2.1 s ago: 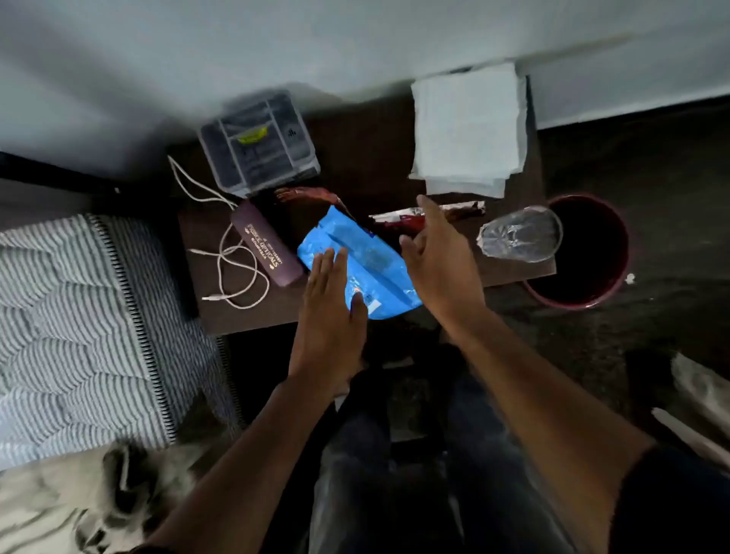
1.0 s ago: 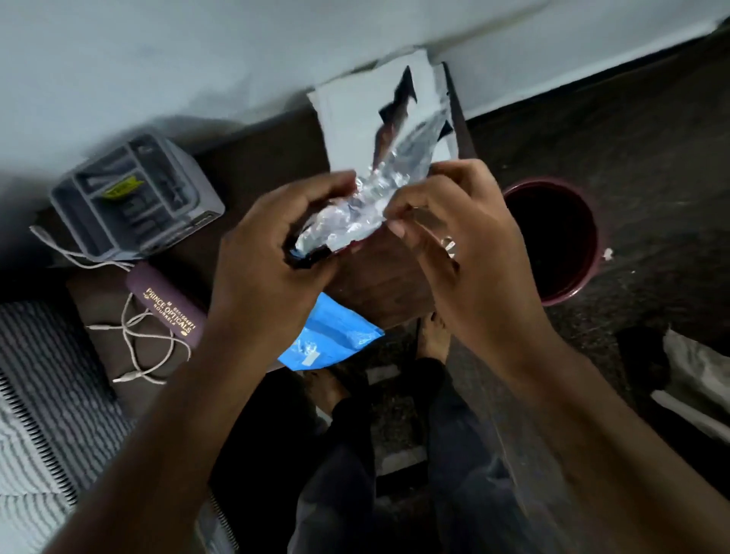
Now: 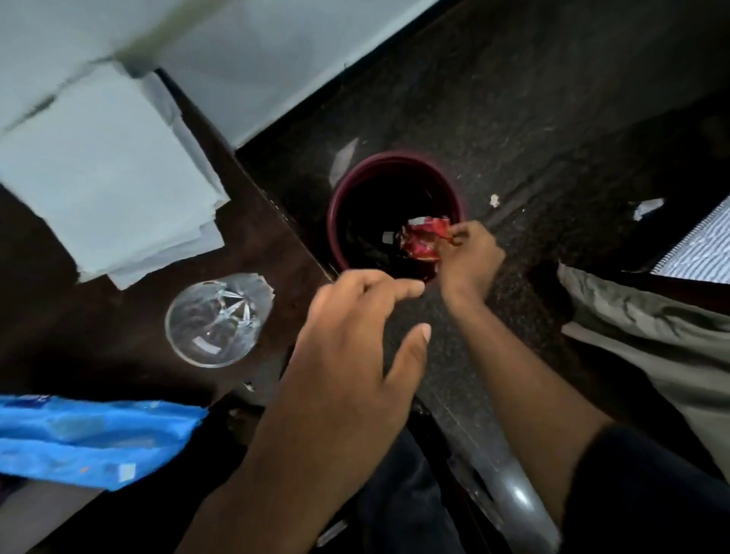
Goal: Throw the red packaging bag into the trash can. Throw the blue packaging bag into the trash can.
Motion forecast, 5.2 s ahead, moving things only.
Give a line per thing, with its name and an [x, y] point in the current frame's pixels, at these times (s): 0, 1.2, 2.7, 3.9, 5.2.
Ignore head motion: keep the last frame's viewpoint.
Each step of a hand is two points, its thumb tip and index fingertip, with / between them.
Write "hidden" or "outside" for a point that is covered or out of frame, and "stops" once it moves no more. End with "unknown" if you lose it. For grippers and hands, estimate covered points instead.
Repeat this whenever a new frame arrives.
red foil packaging bag: [424, 239] [354, 224] stops
blue packaging bag: [86, 440] [86, 440] outside [399, 225] [333, 266]
left hand: [430, 325]/[431, 283] [366, 360]/[381, 321] outside [398, 265]/[389, 227] [256, 485]/[232, 415]
right hand: [443, 240]/[445, 234] [393, 287]/[377, 277] outside/[45, 378] [425, 226]/[423, 218] [285, 308]/[231, 308]

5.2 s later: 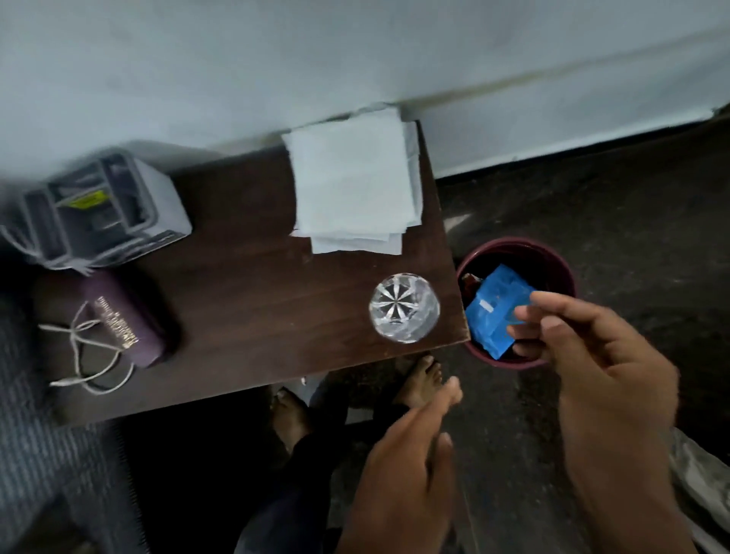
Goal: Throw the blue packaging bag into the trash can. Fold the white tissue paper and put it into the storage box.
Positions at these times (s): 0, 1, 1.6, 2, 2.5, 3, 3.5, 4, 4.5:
gray plastic storage box: [100, 210] [100, 210] [100, 210] [181, 175] [258, 168] [261, 174] stops
stack of white tissue paper: [354, 180] [354, 180] [354, 180] [354, 180] [354, 180] [354, 180] [404, 180] [404, 191] [321, 148]
left hand: [440, 430]/[453, 371] [177, 379]/[169, 331] [97, 242]/[96, 221] [137, 176]/[161, 187] [205, 160]/[228, 185] [359, 210]/[355, 210] [391, 212]/[357, 196] [373, 179]/[373, 198] [286, 178]/[307, 200]
right hand: [546, 323]/[536, 302] [265, 334]/[236, 328] [222, 185]/[236, 173] [275, 199]/[275, 200] [330, 197]/[323, 204] [462, 179]/[472, 188] [426, 196]/[436, 204] [436, 173]/[446, 192] [389, 113]/[390, 133]

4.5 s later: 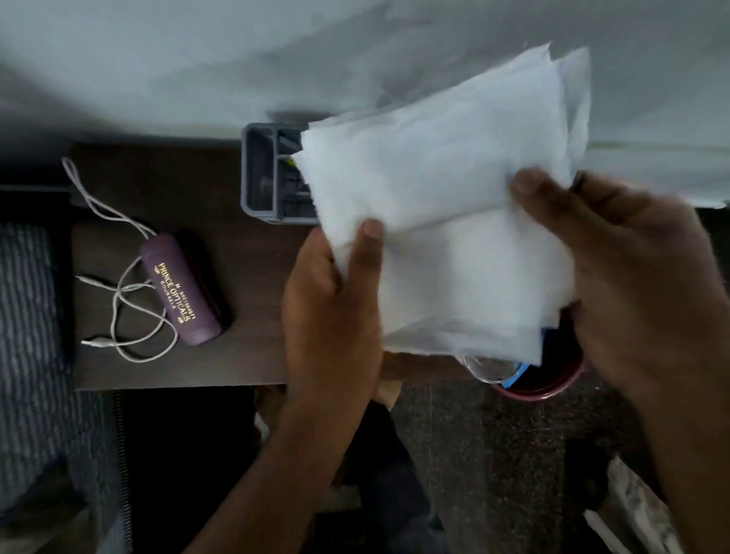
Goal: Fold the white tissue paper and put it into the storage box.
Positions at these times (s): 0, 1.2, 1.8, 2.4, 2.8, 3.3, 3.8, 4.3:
stack of white tissue paper: [447, 211] [299, 313] [300, 311] [302, 316] [303, 316] [306, 311] [312, 311] [293, 322]
left hand: [372, 218]/[384, 239] [263, 321]/[247, 283] [262, 376]/[276, 334] [254, 325]/[250, 277] [250, 384]/[259, 362] [272, 331]/[273, 305] [279, 313]/[254, 281] [289, 396]/[286, 367]
right hand: [523, 176]/[505, 190] [335, 294]/[337, 262] [373, 355]/[355, 339] [338, 297]/[343, 275] [374, 362]/[354, 331] [326, 322]/[327, 297] [358, 311]/[352, 301] [329, 304]/[345, 270]

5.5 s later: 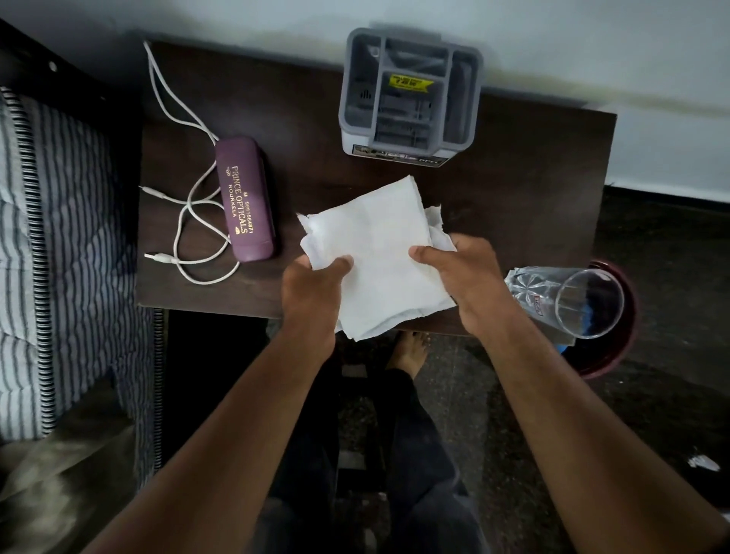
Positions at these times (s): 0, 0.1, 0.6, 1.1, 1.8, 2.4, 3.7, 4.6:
stack of white tissue paper: [378, 257] [379, 253] [371, 232] [373, 256] [369, 244] [382, 252] [463, 1] [395, 24]
left hand: [349, 257]/[346, 253] [350, 246]/[348, 244] [370, 215]/[362, 215] [351, 238]/[356, 231] [388, 240]/[378, 229] [384, 264]/[389, 238] [344, 66]/[361, 36] [347, 15]/[357, 53]
right hand: [411, 250]/[417, 251] [414, 252]/[421, 255] [370, 281]/[385, 235] [429, 231]/[437, 217] [389, 272]/[390, 281] [389, 266]/[384, 250] [390, 57]/[411, 46] [355, 93]/[371, 101]

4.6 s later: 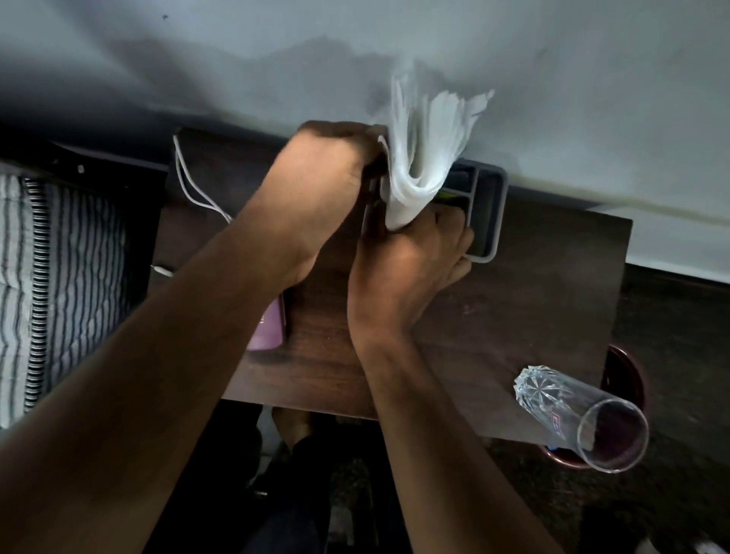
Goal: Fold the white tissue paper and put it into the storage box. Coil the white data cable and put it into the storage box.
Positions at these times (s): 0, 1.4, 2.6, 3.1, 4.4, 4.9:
gray plastic storage box: [454, 208] [437, 208] stops
stack of white tissue paper: [424, 154] [406, 178] stops
white data cable: [196, 192] [196, 192] [196, 192] [196, 192] [289, 316] [412, 340]
left hand: [379, 152]/[385, 179] [310, 110]/[412, 150] [322, 247]/[351, 230] [256, 368]/[271, 340] [207, 404]/[236, 373] [385, 368]/[382, 337]
right hand: [379, 206]/[394, 213] [463, 256]/[495, 182] [462, 337]/[479, 287] [290, 384]/[274, 375] [218, 418]/[194, 380] [448, 365]/[430, 356]

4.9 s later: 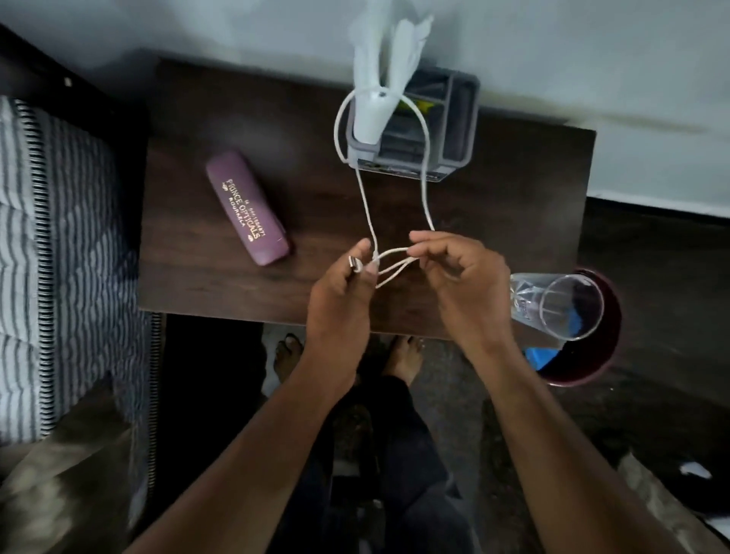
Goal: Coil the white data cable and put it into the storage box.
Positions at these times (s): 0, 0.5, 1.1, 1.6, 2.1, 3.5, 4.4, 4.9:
white data cable: [394, 246] [395, 207] [392, 222] [381, 197] [392, 214] [383, 240] [349, 207] [386, 234]
left hand: [368, 269]/[365, 244] [366, 305]/[359, 278] [330, 127]/[340, 141] [387, 184]/[379, 195] [330, 209]/[333, 255] [355, 152]/[378, 138] [338, 164]/[358, 154] [357, 147]/[363, 226]
right hand: [426, 261]/[408, 251] [399, 221]/[424, 200] [475, 243]/[458, 244] [418, 190]/[414, 154] [471, 206]/[487, 119] [375, 270]/[370, 269] [358, 259]/[376, 296] [381, 165]/[378, 160]

